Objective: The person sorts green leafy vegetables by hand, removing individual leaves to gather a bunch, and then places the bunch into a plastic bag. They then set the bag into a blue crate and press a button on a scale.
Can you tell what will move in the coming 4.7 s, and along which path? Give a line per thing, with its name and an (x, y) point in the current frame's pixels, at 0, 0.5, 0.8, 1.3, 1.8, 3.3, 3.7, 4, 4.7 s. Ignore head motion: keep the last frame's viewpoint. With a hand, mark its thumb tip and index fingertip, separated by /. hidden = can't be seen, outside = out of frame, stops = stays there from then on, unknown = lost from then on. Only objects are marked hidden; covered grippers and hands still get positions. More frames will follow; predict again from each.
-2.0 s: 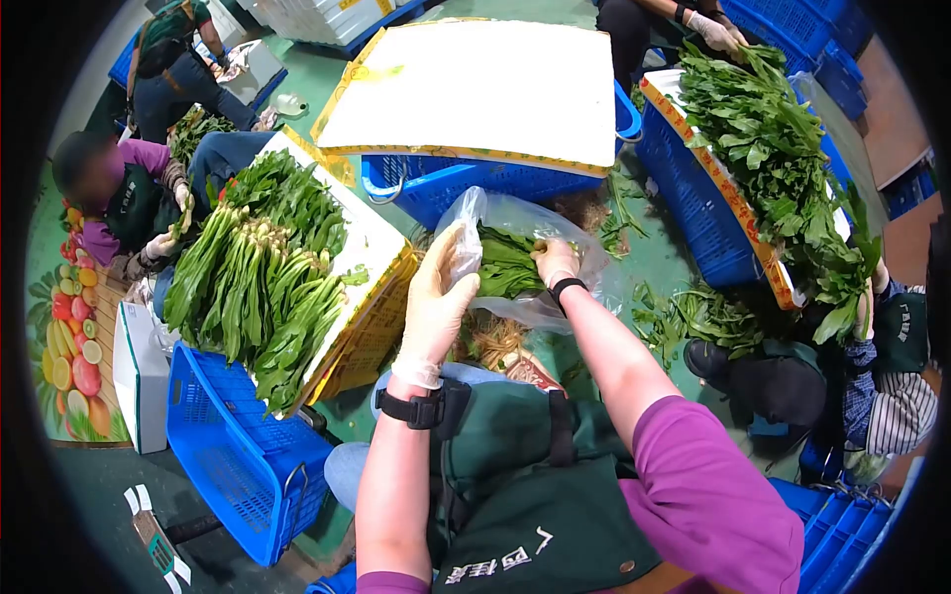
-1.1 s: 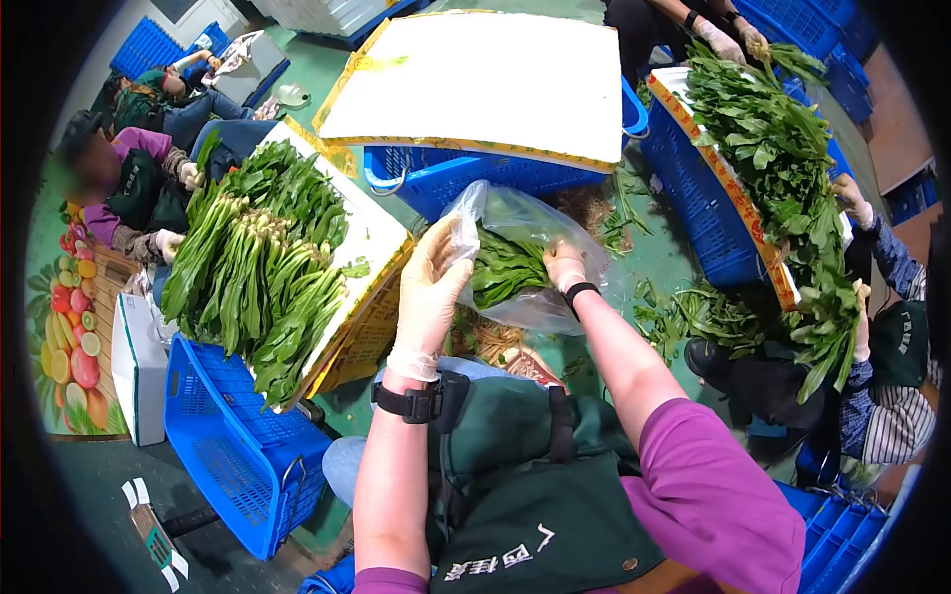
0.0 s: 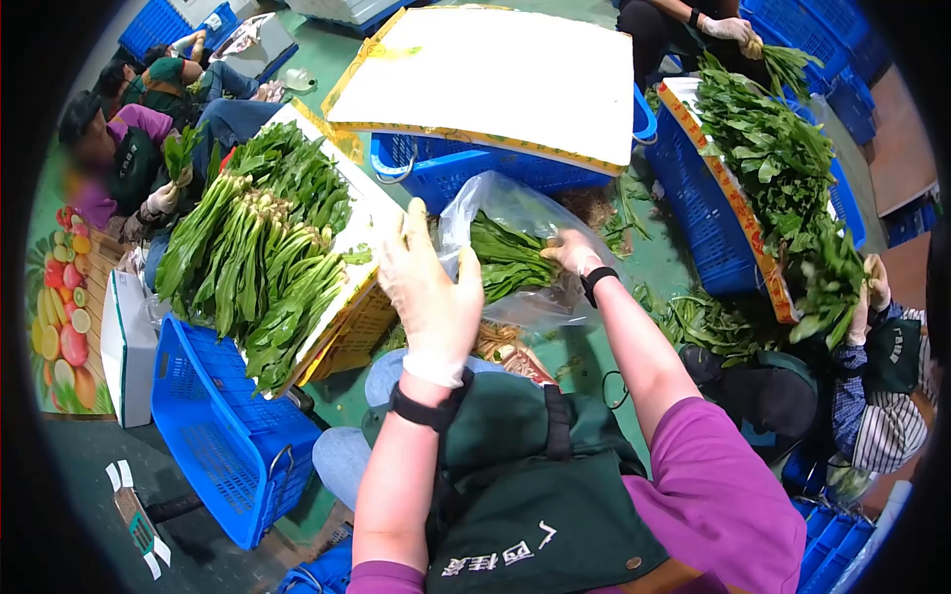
clear plastic bag: (523, 252) (506, 251) (513, 251) (520, 255) (526, 255) (508, 217) (498, 218) (489, 237) (445, 270)
bunch of leafy greens: (513, 255) (515, 262) (516, 261) (529, 260) (520, 265) (505, 222) (507, 225) (486, 244) hidden
single green leaf: hidden hidden hidden (578, 335) (585, 372) (585, 372) (585, 372) hidden hidden
left hand: (462, 251)/(435, 208) (528, 276)/(541, 280) (530, 268)/(542, 267) (546, 259)/(552, 263) (511, 223)/(502, 200) (395, 207)/(402, 150) (432, 180)/(448, 120) (442, 225)/(437, 178) (303, 423)/(285, 396)
right hand: (543, 252)/(550, 245) (534, 262)/(537, 262) (540, 259)/(540, 255) (608, 364)/(602, 352) (560, 265)/(559, 259) (622, 182)/(633, 160) (572, 289)/(580, 267) (536, 295)/(538, 270) (242, 206)/(219, 186)

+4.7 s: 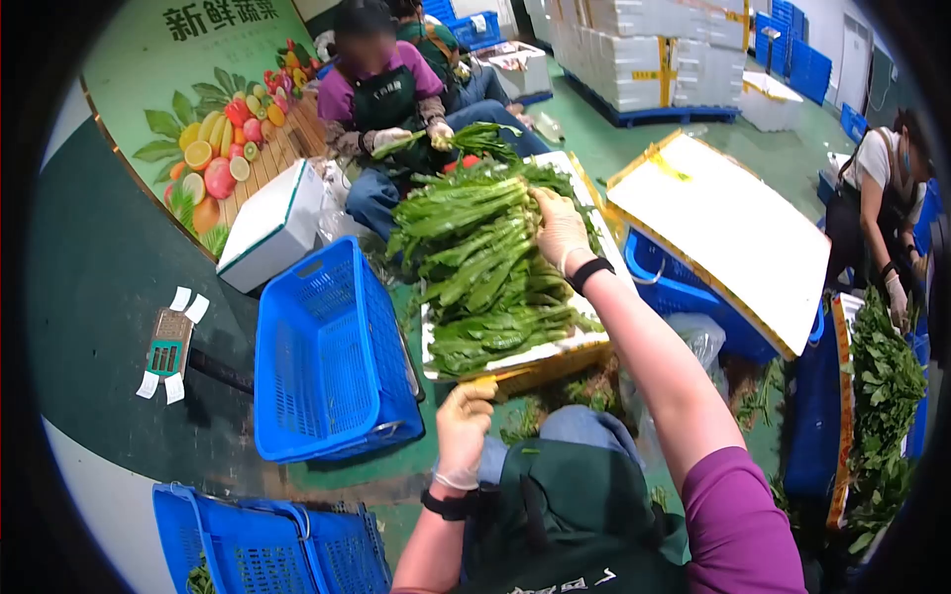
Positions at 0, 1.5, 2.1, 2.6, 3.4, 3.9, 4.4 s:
bunch of leafy greens: hidden (488, 290) (517, 296) (515, 298) (532, 302) (536, 311) (535, 312)
left hand: (488, 420)/(492, 391) (517, 352)/(516, 341) (526, 358)/(527, 344) (522, 355)/(524, 341) (531, 355)/(534, 345) (522, 350)/(531, 346) (521, 352)/(528, 350)
right hand: (540, 222)/(531, 192) (526, 365)/(532, 352) (540, 349)/(534, 352) (539, 368)/(536, 364) (537, 344)/(541, 337) (545, 342)/(548, 340) (542, 350)/(545, 352)

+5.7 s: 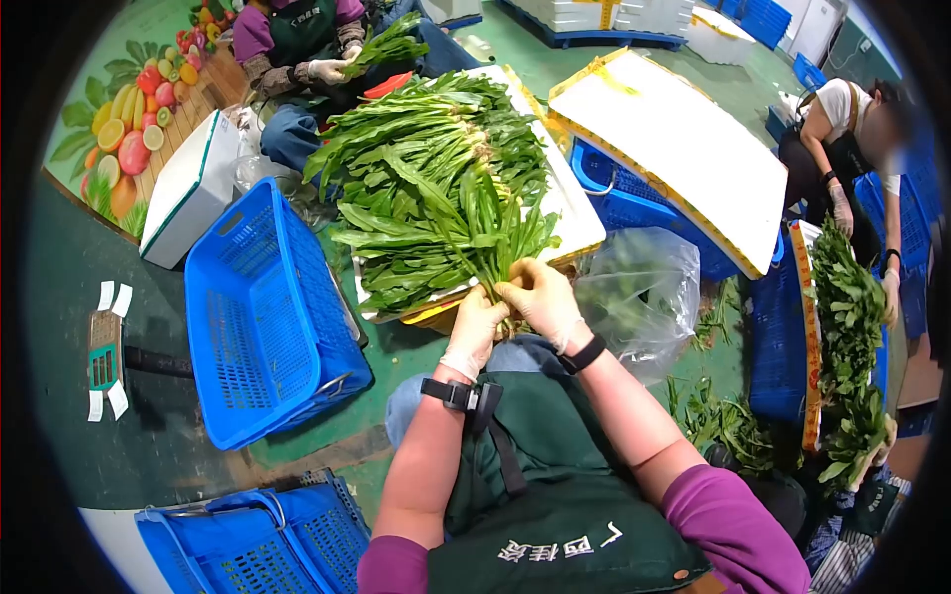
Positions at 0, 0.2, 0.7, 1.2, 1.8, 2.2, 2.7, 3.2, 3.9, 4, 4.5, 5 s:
bunch of leafy greens: (493, 238) (484, 239) (477, 220) (502, 242) (382, 294) (393, 289) (400, 274) (375, 289) (408, 274) (408, 276) (415, 265) (426, 257)
leafy green stalk: hidden hidden hidden hidden (432, 228) (442, 225) (432, 260) (467, 210) (472, 258) (471, 260) hidden hidden
left hand: (513, 298)/(510, 283) (491, 288)/(505, 277) (490, 285)/(477, 269) (511, 307)/(485, 280) (431, 293)/(428, 285) (449, 290)/(445, 285) (456, 293)/(458, 281) (448, 293)/(437, 287) (449, 294)/(445, 278) (456, 296)/(452, 280) (459, 295)/(452, 284) (463, 297)/(462, 281)
right hand: (509, 282)/(519, 272) (510, 279)/(510, 275) (553, 326)/(550, 322) (511, 275)/(504, 270) (482, 242)/(483, 228) (509, 266)/(499, 265) (493, 284)/(483, 308) (498, 262)/(498, 258) (484, 294)/(485, 285) (491, 288)/(494, 274) (484, 287)/(486, 271) (480, 300)/(472, 287)

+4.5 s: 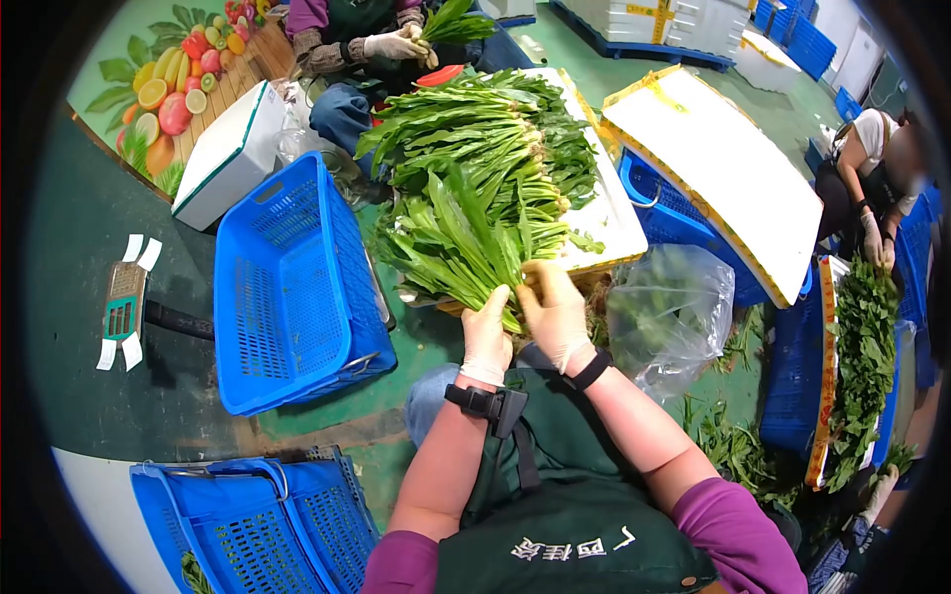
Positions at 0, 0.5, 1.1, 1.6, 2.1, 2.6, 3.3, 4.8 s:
bunch of leafy greens: (464, 252) (475, 247) (463, 245) (406, 269) (462, 248) (435, 271) (396, 306) (407, 332)
left hand: (503, 288)/(497, 276) (507, 290)/(507, 274) (501, 285)/(506, 266) (452, 277)/(459, 264) (512, 309)/(509, 299) (465, 346)/(467, 325) (442, 373)/(437, 348) (362, 386)/(363, 357)
right hand: (530, 283)/(534, 267) (524, 295)/(517, 282) (525, 299)/(527, 285) (537, 339)/(543, 330) (531, 247)/(528, 203) (545, 262)/(557, 249) (425, 318)/(416, 294) (494, 325)/(485, 306)

